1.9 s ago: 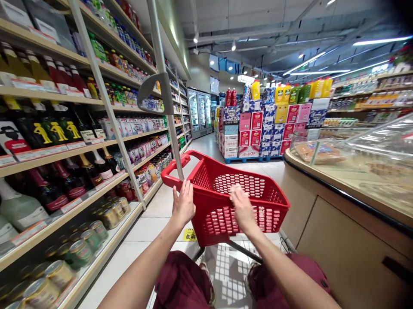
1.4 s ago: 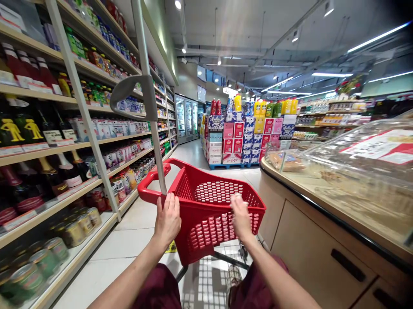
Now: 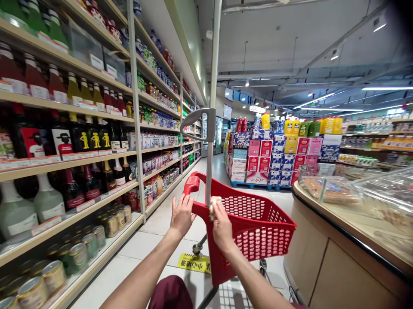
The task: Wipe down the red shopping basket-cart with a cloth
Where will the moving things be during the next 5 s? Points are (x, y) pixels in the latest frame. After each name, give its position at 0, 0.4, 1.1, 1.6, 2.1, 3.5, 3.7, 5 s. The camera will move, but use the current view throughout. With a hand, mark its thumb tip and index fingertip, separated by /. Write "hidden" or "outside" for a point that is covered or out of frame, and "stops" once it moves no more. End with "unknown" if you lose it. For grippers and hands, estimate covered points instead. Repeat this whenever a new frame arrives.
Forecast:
red shopping basket-cart: (240, 221) (238, 219) (237, 217) (243, 209) (242, 198) (245, 197) (245, 195) hidden
small cream patterned cloth: (214, 207) (224, 155) (258, 204) (251, 191) (242, 181) (224, 193) (232, 189) hidden
left hand: (192, 211)/(194, 199) (210, 218)/(210, 204) (236, 207)/(231, 196) (258, 195)/(254, 187) (242, 184)/(241, 182) (221, 200)/(227, 191) (233, 199)/(240, 191) unknown
right hand: (220, 219)/(215, 204) (228, 181)/(220, 169) (269, 213)/(256, 200) (254, 190)/(258, 181) (258, 183)/(263, 176) (267, 199)/(261, 191) (270, 199)/(264, 190) unknown

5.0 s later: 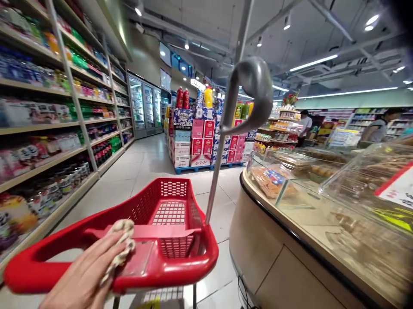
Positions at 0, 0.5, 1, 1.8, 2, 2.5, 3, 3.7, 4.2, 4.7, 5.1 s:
small cream patterned cloth: hidden hidden (171, 265) hidden outside outside outside outside outside outside outside

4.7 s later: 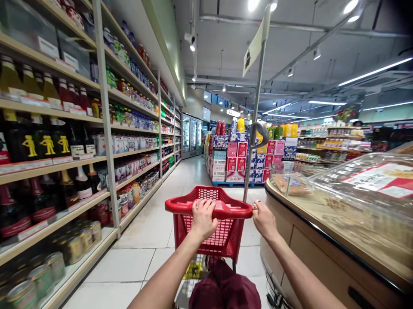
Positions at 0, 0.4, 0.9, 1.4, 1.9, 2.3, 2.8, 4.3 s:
small cream patterned cloth: (254, 207) (228, 205) (247, 205) (215, 204) (220, 201) (219, 202) (227, 203) (231, 205)
left hand: (216, 219)/(218, 205) (214, 221)/(217, 205) (206, 222)/(209, 204) (202, 223)/(202, 203) (200, 223)/(201, 203) (198, 225)/(200, 205) (197, 225)/(199, 205) (227, 205)/(230, 201)
right hand: (254, 209)/(250, 202) (237, 213)/(229, 203) (242, 207)/(237, 199) (222, 212)/(215, 202) (223, 208)/(218, 199) (221, 208)/(215, 199) (225, 206)/(221, 196) (235, 213)/(233, 200)

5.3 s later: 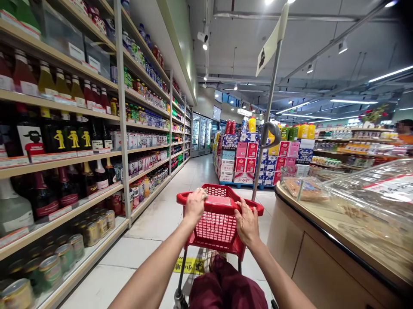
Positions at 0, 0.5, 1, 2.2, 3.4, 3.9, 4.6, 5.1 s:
red shopping basket-cart: (216, 216) (216, 217) (213, 216) (214, 217) (219, 212) (217, 214) (219, 201) (217, 194)
small cream patterned cloth: (203, 194) (214, 195) (227, 202) (228, 202) (218, 194) (195, 192) (202, 188) (225, 190)
left hand: (211, 198)/(217, 196) (215, 198)/(220, 196) (220, 205)/(226, 199) (221, 205)/(227, 198) (215, 201)/(222, 195) (200, 202)/(206, 194) (205, 194)/(211, 189) (229, 194)/(232, 193)
right hand: (237, 211)/(240, 197) (236, 212)/(239, 198) (234, 213)/(237, 199) (237, 213)/(238, 200) (239, 210)/(239, 197) (238, 212)/(239, 199) (245, 199)/(245, 191) (240, 194)/(239, 188)

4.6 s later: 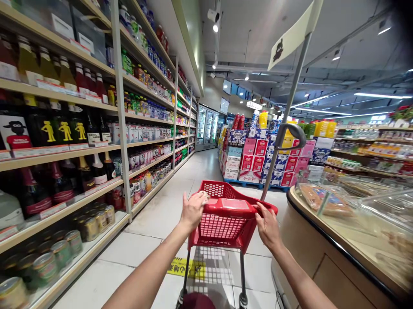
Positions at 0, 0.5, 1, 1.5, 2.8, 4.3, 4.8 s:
red shopping basket-cart: (225, 213) (222, 203) (217, 203) (221, 212) (230, 220) (228, 214) (227, 213)
small cream patterned cloth: (205, 197) (232, 201) (250, 205) (221, 208) (196, 214) (234, 221) (230, 215)
left hand: (208, 205)/(215, 198) (237, 206)/(241, 205) (240, 212)/(248, 203) (222, 214)/(229, 206) (191, 223)/(198, 212) (223, 224)/(233, 216) (225, 220)/(233, 211)
right hand: (257, 213)/(256, 202) (250, 205)/(248, 197) (260, 210)/(254, 207) (257, 213)/(256, 209) (245, 227)/(241, 220) (260, 225)/(254, 214) (269, 220)/(262, 211)

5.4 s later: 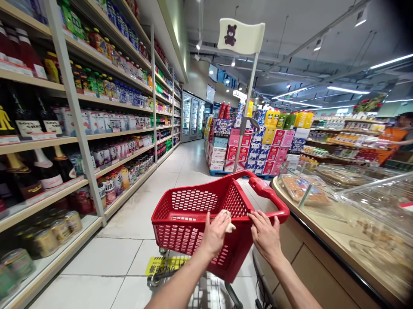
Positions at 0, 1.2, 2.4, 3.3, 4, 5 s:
small cream patterned cloth: (228, 221) (188, 216) (256, 213) (189, 236) (161, 221) (199, 219)
left hand: (214, 228)/(225, 218) (190, 225)/(197, 213) (193, 238)/(197, 216) (184, 235)/(186, 229) (149, 252)/(147, 250) (177, 235)/(181, 221)
right hand: (253, 224)/(247, 215) (256, 229)/(247, 215) (256, 230)/(252, 222) (195, 234)/(199, 218) (160, 235)/(156, 230) (200, 239)/(194, 230)

